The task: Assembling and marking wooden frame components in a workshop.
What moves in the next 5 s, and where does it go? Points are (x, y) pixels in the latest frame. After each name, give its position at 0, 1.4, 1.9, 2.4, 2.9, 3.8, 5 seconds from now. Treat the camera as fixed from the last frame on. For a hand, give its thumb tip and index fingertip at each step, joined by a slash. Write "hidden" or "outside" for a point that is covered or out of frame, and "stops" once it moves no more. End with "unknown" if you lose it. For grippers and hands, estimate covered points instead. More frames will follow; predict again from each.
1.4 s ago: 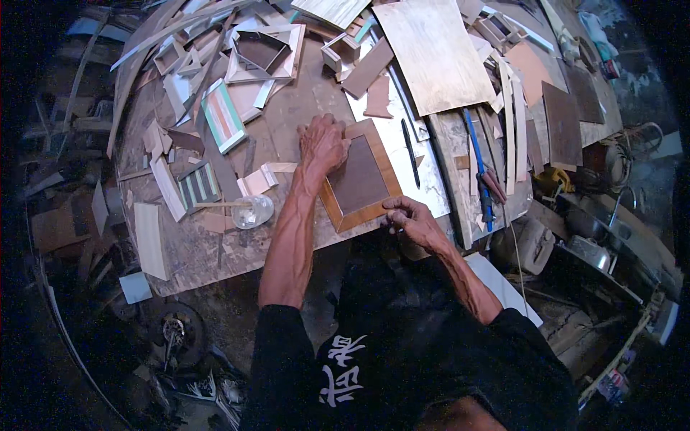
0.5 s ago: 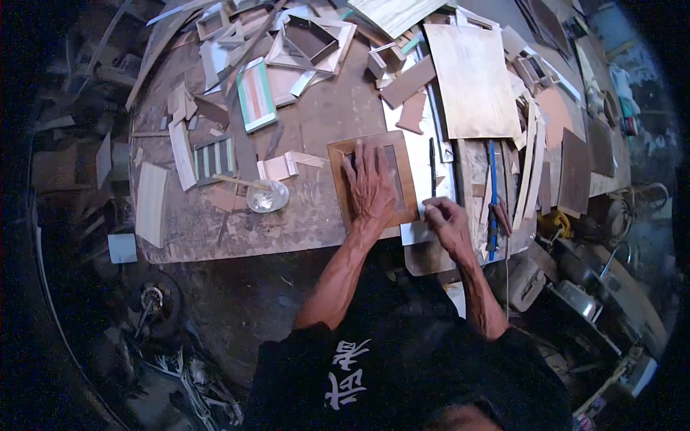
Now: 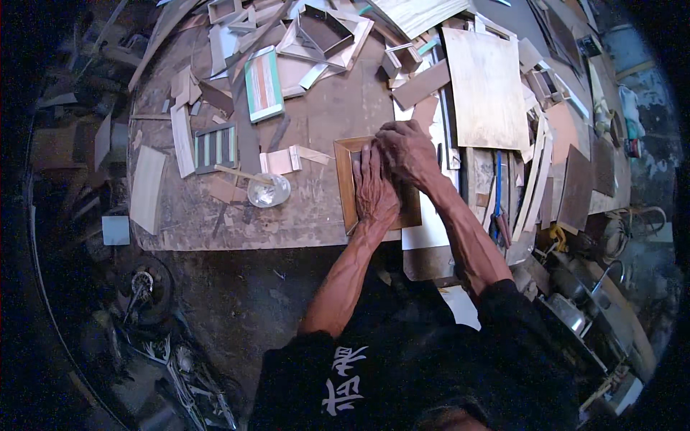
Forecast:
brown panel with wooden frame border: (377, 183) (377, 185) (379, 184) (382, 184) (385, 194) (384, 195) (377, 186)
mitred wooden strip: (369, 142) (365, 146) (366, 145) (373, 146) (378, 158) (377, 158) (353, 146)
left hand: (394, 179)/(383, 148) (396, 177)/(380, 151) (394, 179)/(384, 157) (374, 174)/(350, 157) (363, 166)/(361, 161) (357, 164)/(357, 158) (326, 162)/(330, 157)
right hand: (388, 146)/(382, 136) (377, 143)/(372, 134) (372, 134)/(374, 131) (375, 141)/(376, 138) (389, 154)/(386, 151) (407, 155)/(395, 146) (435, 195)/(444, 199)

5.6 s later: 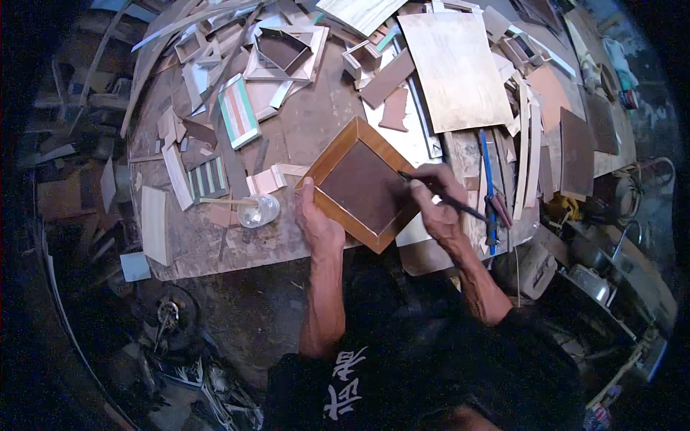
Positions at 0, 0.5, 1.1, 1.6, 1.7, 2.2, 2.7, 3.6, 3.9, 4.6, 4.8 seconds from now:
brown panel with wooden frame border: (362, 185) (382, 176) (386, 175) (387, 177) (387, 177) (389, 176) (389, 176) (414, 232) (424, 243) (432, 249) (430, 252)
black pen: (444, 197) (380, 216) (376, 216) (378, 217) (378, 217) (383, 217) (384, 215) (453, 142) (436, 164) (449, 175) (447, 177)
mitred wooden strip: (331, 152) (339, 152) (344, 151) (347, 153) (347, 153) (350, 152) (351, 152) (422, 211) (431, 225) (438, 234) (437, 237)
left hand: (306, 180)/(317, 172) (316, 182)/(333, 177) (323, 179)/(341, 182) (325, 179)/(340, 184) (326, 179)/(340, 182) (330, 180)/(344, 180) (332, 180)/(344, 177) (385, 203)/(389, 198) (394, 217)/(398, 209) (401, 224)/(403, 221) (401, 227)/(402, 222)
right hand: (415, 183)/(417, 178) (358, 199)/(360, 194) (356, 197)/(359, 195) (359, 197)/(362, 195) (359, 198)/(363, 196) (362, 197)/(366, 197) (363, 199)/(367, 197) (425, 149)/(418, 156) (407, 165)/(400, 174) (412, 174)/(409, 188) (410, 176)/(410, 190)

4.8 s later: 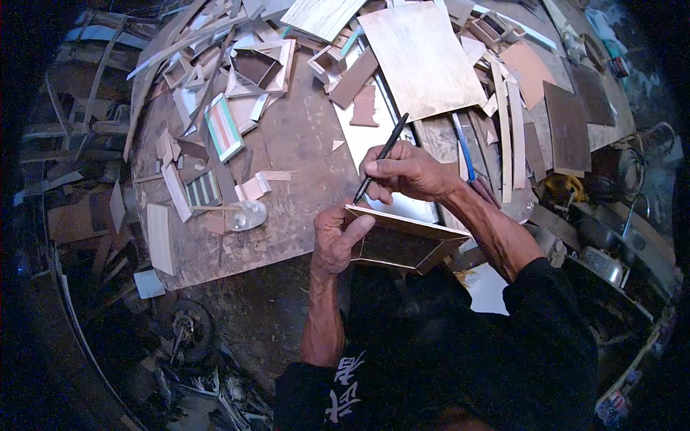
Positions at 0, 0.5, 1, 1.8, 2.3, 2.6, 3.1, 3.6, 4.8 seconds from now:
brown panel with wooden frame border: (401, 240) (396, 240) (392, 238) (400, 246) (394, 212) (398, 209) (401, 216) (400, 215) (397, 205)
black pen: (382, 157) (391, 159) (418, 163) (514, 151) (563, 177) (538, 166) (511, 157) (504, 154) (491, 146)
left hand: (367, 217)/(371, 212) (363, 216)/(368, 211) (353, 207)/(357, 202) (353, 238)/(350, 228) (428, 262)/(426, 246) (434, 258)/(438, 243) (440, 263)/(443, 250) (437, 262)/(442, 247) (432, 249)/(439, 232)
right hand: (369, 167)/(372, 180) (380, 168)/(381, 181) (409, 171)/(412, 186) (506, 143)/(487, 144) (553, 163)/(539, 164) (512, 160)/(506, 168) (488, 161)/(491, 173) (483, 159)/(489, 173) (473, 155)/(481, 166)

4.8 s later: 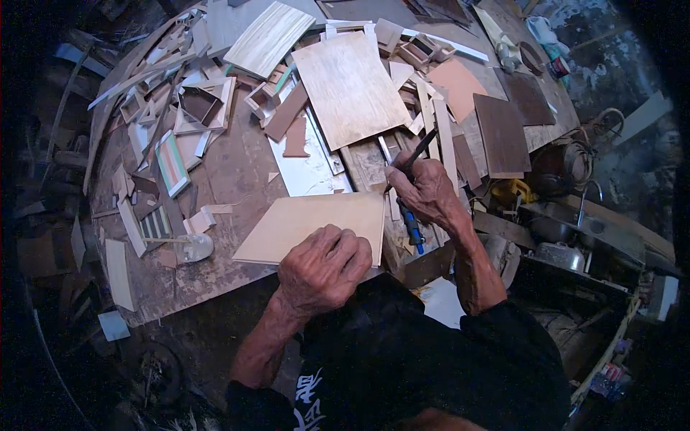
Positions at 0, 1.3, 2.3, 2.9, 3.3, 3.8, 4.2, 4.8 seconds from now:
brown panel with wooden frame border: (318, 224) (308, 222) (307, 223) (281, 238) (282, 231) (296, 235) (296, 235) (290, 220)
black pen: (411, 161) (405, 169) (428, 198) (348, 183) (328, 173) (301, 166) (301, 166) hidden
mitred wooden strip: hidden hidden (310, 186) (267, 196) (267, 190) (280, 196) (283, 186) (314, 193)
left hand: (357, 262)/(360, 245) (353, 250)/(353, 235) (283, 193)/(280, 192) (237, 204)/(243, 203) (242, 200)/(249, 198) (254, 199)/(268, 198) (258, 199)/(269, 203) (242, 199)/(254, 196)
right hand: (392, 171)/(403, 181) (381, 186)/(390, 192) (406, 181)/(399, 174) (336, 204)/(360, 213) (331, 192)/(348, 190) (294, 187)/(303, 186) (299, 180)/(303, 184) (332, 202)/(332, 203)

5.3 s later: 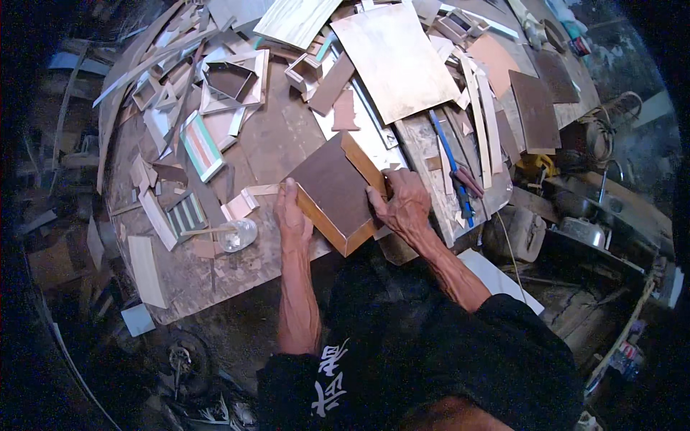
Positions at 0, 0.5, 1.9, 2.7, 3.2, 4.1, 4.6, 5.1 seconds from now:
mitred wooden strip: (364, 165) (365, 165) (418, 174) (438, 200) (411, 205) (429, 212) stops
blue hand saw: (452, 165) (452, 165) (452, 165) (452, 165) (447, 172) (447, 199) (448, 211) (445, 217)
left hand: (290, 179)/(299, 173) (290, 183)/(297, 179) (302, 175)/(288, 182) (414, 193)/(410, 190) (402, 178)/(395, 173) (414, 173)/(409, 174) stops
right hand: (374, 191)/(386, 176) (375, 186)/(388, 177) (425, 190)/(415, 188) (439, 221)/(435, 221) (455, 208)/(463, 195) (459, 241)/(458, 228) (458, 255)/(462, 227) (449, 253)/(452, 232)

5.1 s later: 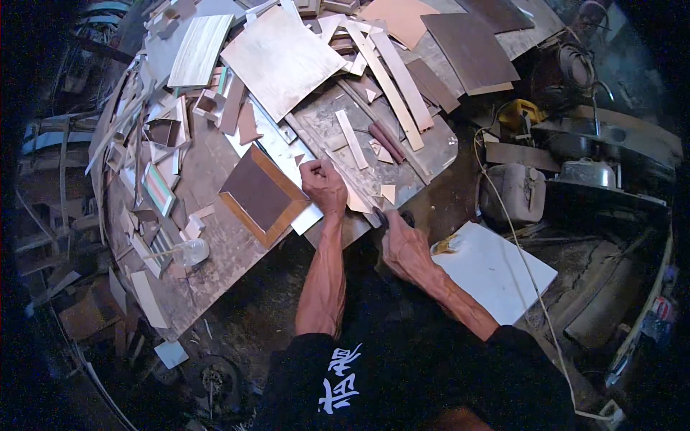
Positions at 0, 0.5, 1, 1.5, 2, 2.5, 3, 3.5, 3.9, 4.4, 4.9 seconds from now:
blue hand saw: (361, 195) (353, 188) (350, 186) (340, 174) (340, 171) (340, 172) (347, 176) stops
right hand: (387, 233)/(385, 209) (387, 230)/(374, 201) (387, 239)/(367, 198) (379, 224)/(362, 183) (377, 212)/(366, 173) (380, 213)/(364, 173) (383, 216)/(370, 179) (384, 217)/(369, 181) (382, 218)/(364, 179) stops

